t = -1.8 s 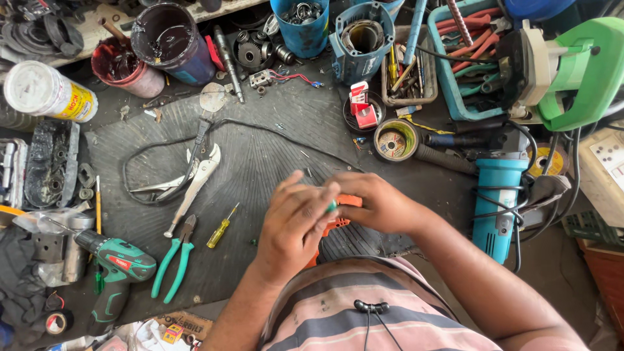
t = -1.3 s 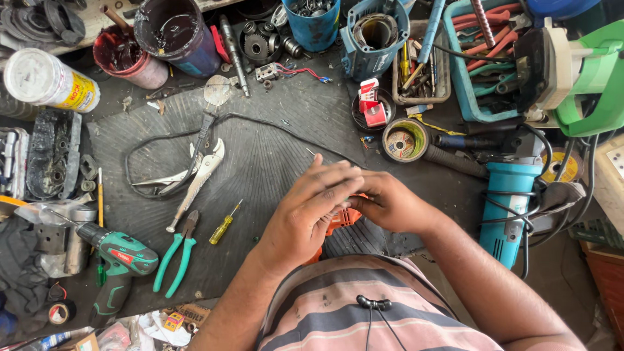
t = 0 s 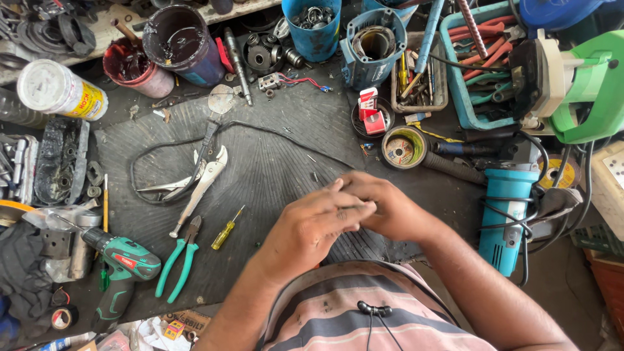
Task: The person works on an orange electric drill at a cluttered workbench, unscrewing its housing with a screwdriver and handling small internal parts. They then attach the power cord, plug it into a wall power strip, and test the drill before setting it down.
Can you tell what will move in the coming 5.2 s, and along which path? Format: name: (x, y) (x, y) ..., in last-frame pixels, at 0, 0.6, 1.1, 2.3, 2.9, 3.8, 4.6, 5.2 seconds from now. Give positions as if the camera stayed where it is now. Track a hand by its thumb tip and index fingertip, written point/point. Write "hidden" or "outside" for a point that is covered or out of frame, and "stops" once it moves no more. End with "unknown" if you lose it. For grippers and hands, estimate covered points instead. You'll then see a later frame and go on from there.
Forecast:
orange electric drill: hidden (310, 220) (310, 220) (302, 211) (334, 225) (339, 216) (344, 203) (312, 210)
left hand: (354, 222)/(374, 201) (351, 202)/(367, 189) (343, 205)/(352, 209) (353, 218)/(355, 224) (353, 227)/(347, 233) (334, 218)/(331, 228) (350, 225)/(346, 234) (399, 219)/(399, 207)
right hand: (348, 221)/(340, 204) (344, 213)/(346, 199) (342, 224)/(342, 213) (343, 221)/(346, 206) (369, 232)/(368, 195) (362, 223)/(366, 195) (363, 218)/(364, 194) (371, 213)/(373, 194)

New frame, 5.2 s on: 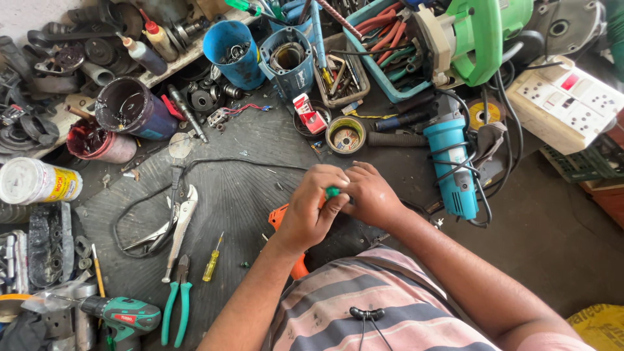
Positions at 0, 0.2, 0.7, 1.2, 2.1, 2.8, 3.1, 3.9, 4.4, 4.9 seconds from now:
orange electric drill: (287, 220) (297, 256) (305, 264) (305, 261) (297, 262) (297, 263) (283, 218) (302, 221) (298, 217) (296, 223)
green-handled screwdriver: (332, 192) (332, 194) (332, 199) (332, 204) (335, 196) (331, 214) (332, 208) hidden hidden hidden
left hand: (344, 197)/(339, 186) (341, 198)/(348, 180) (346, 213)/(362, 185) (345, 208)/(345, 178) (338, 210)/(349, 180) (339, 225)/(358, 200) (333, 208)/(338, 179) (354, 225)/(352, 231) (364, 243)/(353, 247) (339, 206)/(344, 212)
right hand: (341, 206)/(337, 188) (340, 211)/(335, 186) (341, 218)/(342, 196) (337, 208)/(339, 190) (333, 207)/(327, 190) (335, 219)/(333, 204) (340, 214)/(341, 194) (345, 207)/(333, 191) (346, 211)/(334, 191) (344, 205)/(332, 189)

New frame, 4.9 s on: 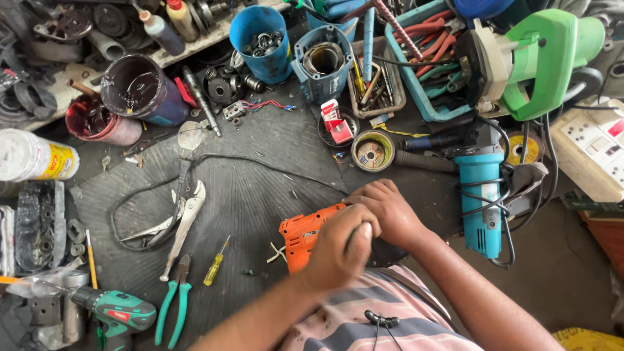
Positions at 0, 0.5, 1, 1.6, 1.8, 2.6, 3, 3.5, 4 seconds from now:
orange electric drill: (306, 232) (298, 228) (320, 232) (320, 231) (319, 229) (284, 227) (284, 228) (333, 232) (317, 223)
green-handled screwdriver: hidden hidden (310, 217) (311, 212) (308, 205) hidden hidden hidden (343, 216)
left hand: (363, 231)/(367, 237) (358, 253)/(348, 252) (318, 218)/(317, 204) (316, 215)/(305, 197) (318, 205)/(299, 186) (356, 225)/(356, 198) (365, 226)/(369, 195) (346, 226)/(364, 205) (359, 230)/(350, 193)
right hand: (359, 220)/(348, 202) (355, 219)/(344, 201) (344, 228)/(336, 201) (342, 228)/(336, 205) (343, 228)/(336, 206) (341, 227)/(343, 208) (344, 234)/(340, 211) (344, 219)/(341, 205) (341, 222)/(343, 205)

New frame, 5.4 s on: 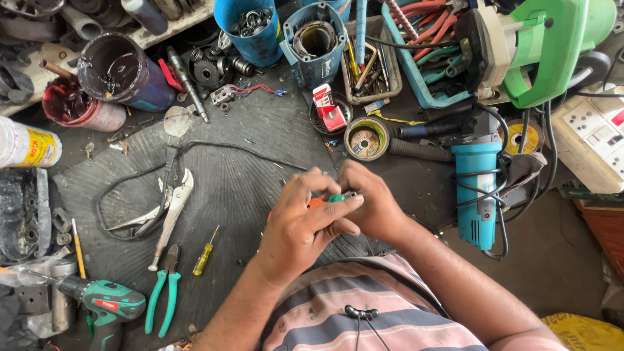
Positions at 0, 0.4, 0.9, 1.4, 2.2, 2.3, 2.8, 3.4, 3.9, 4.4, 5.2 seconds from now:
orange electric drill: (315, 206) (312, 204) (287, 226) (294, 226) (308, 224) (314, 216) (308, 211) (330, 344) outside outside outside
green-handled screwdriver: (336, 199) hidden hidden hidden hidden hidden (230, 217) stops
red power cord: hidden hidden hidden hidden hidden hidden (311, 286) outside outside outside (375, 325)
left hand: (350, 223)/(353, 196) (341, 223)/(345, 189) (335, 200)/(345, 180) (349, 222)/(346, 221) (315, 193)/(315, 201) (295, 214)/(297, 219) (313, 228)/(291, 184) outside outside outside/(355, 336) (270, 328)/(271, 324)
right hand: (328, 211)/(333, 191) (337, 212)/(335, 193) (344, 211)/(332, 194) (347, 216)/(337, 195) (344, 213)/(337, 193) (339, 210)/(331, 184) (337, 211)/(341, 170) outside/(340, 300) outside outside outside

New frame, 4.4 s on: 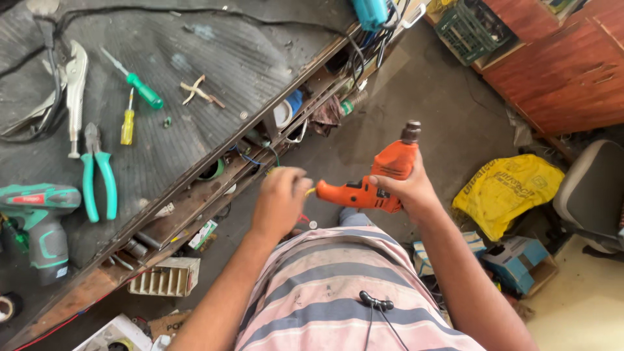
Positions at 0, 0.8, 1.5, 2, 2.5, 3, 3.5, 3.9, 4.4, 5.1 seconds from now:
orange electric drill: (382, 180) (518, 149) (605, 109) (585, 88) outside outside outside outside outside outside
red power cord: (304, 213) (337, 202) (365, 158) (394, 111) (425, 70) (424, 24) (420, 6) (426, 3) (423, 18) (419, 22)
left hand: (314, 177)/(306, 174) (234, 221)/(233, 215) unknown
right hand: (372, 180)/(390, 152) (539, 126)/(525, 129) outside (616, 90)/(601, 72) outside outside outside outside outside outside

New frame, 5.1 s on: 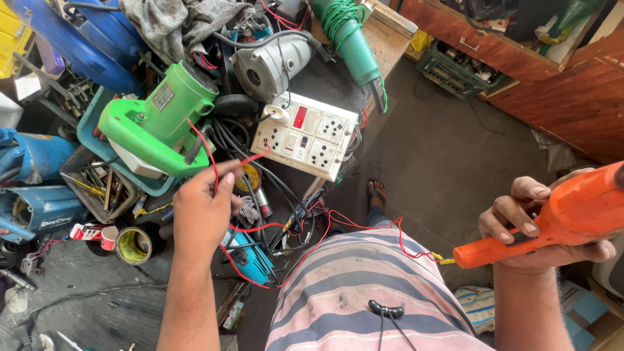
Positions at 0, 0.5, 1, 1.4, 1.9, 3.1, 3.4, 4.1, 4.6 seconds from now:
orange electric drill: (570, 214) (563, 220) (565, 223) (564, 225) (570, 223) (500, 209) (489, 206) (450, 219) (458, 212)
red power cord: (322, 222) (321, 220) (323, 220) (323, 220) (325, 216) (322, 224) (321, 224) (245, 220) (245, 220)
left hand: (230, 177)/(236, 165) (256, 148)/(244, 150) (261, 145)/(256, 141) (257, 140)/(250, 141) (262, 155)/(248, 131) (250, 163)/(251, 156) (266, 158)/(267, 149) (360, 212)/(374, 195) (309, 183)/(279, 141)
right hand: (610, 255)/(576, 196) (597, 261)/(544, 211) (598, 261)/(539, 217) (588, 261)/(536, 218) (589, 263)/(538, 220) (514, 243)/(496, 200) (498, 241)/(483, 198) (455, 257)/(451, 193) (465, 247)/(462, 189)

